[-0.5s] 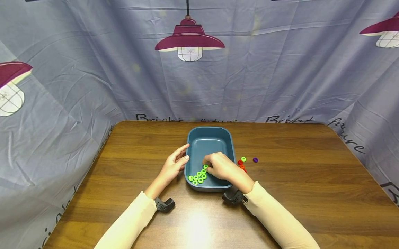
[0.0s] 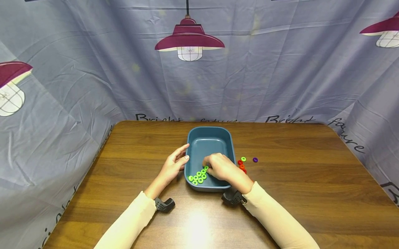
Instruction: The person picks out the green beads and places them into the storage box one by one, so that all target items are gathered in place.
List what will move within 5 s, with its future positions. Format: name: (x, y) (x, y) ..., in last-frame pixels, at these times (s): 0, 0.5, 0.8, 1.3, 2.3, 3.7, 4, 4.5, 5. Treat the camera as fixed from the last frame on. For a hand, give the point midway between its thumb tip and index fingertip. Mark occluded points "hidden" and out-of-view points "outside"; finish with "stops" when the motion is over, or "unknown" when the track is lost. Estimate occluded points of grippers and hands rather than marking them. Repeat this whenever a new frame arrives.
green ring bead: (243, 159) (243, 159) (243, 159) (243, 159) (243, 159) (243, 159) (242, 159) (242, 154) (235, 147)
right hand: (211, 170) (213, 170) (213, 170) (210, 164) (248, 154) (247, 160) (248, 159) (247, 155) (239, 149)

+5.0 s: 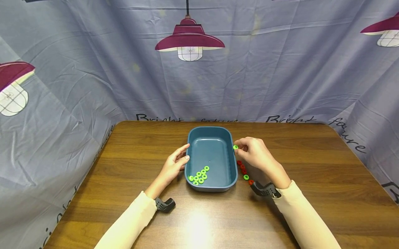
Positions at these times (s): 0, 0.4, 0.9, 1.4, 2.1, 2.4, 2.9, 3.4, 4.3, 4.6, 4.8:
green ring bead: (236, 147) (219, 149) (208, 156) (206, 159) (206, 163) stops
right hand: (239, 149) (223, 150) (211, 158) (209, 160) (210, 164) (213, 165) (213, 166) (212, 166) (212, 157) (223, 153) (233, 153)

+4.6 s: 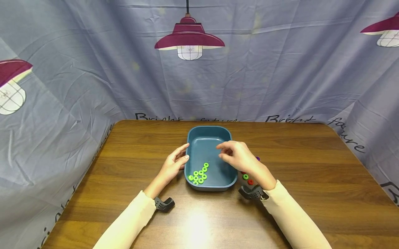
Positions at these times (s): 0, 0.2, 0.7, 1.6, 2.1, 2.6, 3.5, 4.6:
green ring bead: (246, 176) (246, 176) (246, 176) (245, 176) (245, 175) (246, 167) (224, 153) (208, 159)
right hand: (222, 153) (233, 153) (249, 168) (250, 178) (250, 177) (251, 170) (228, 154) (210, 160)

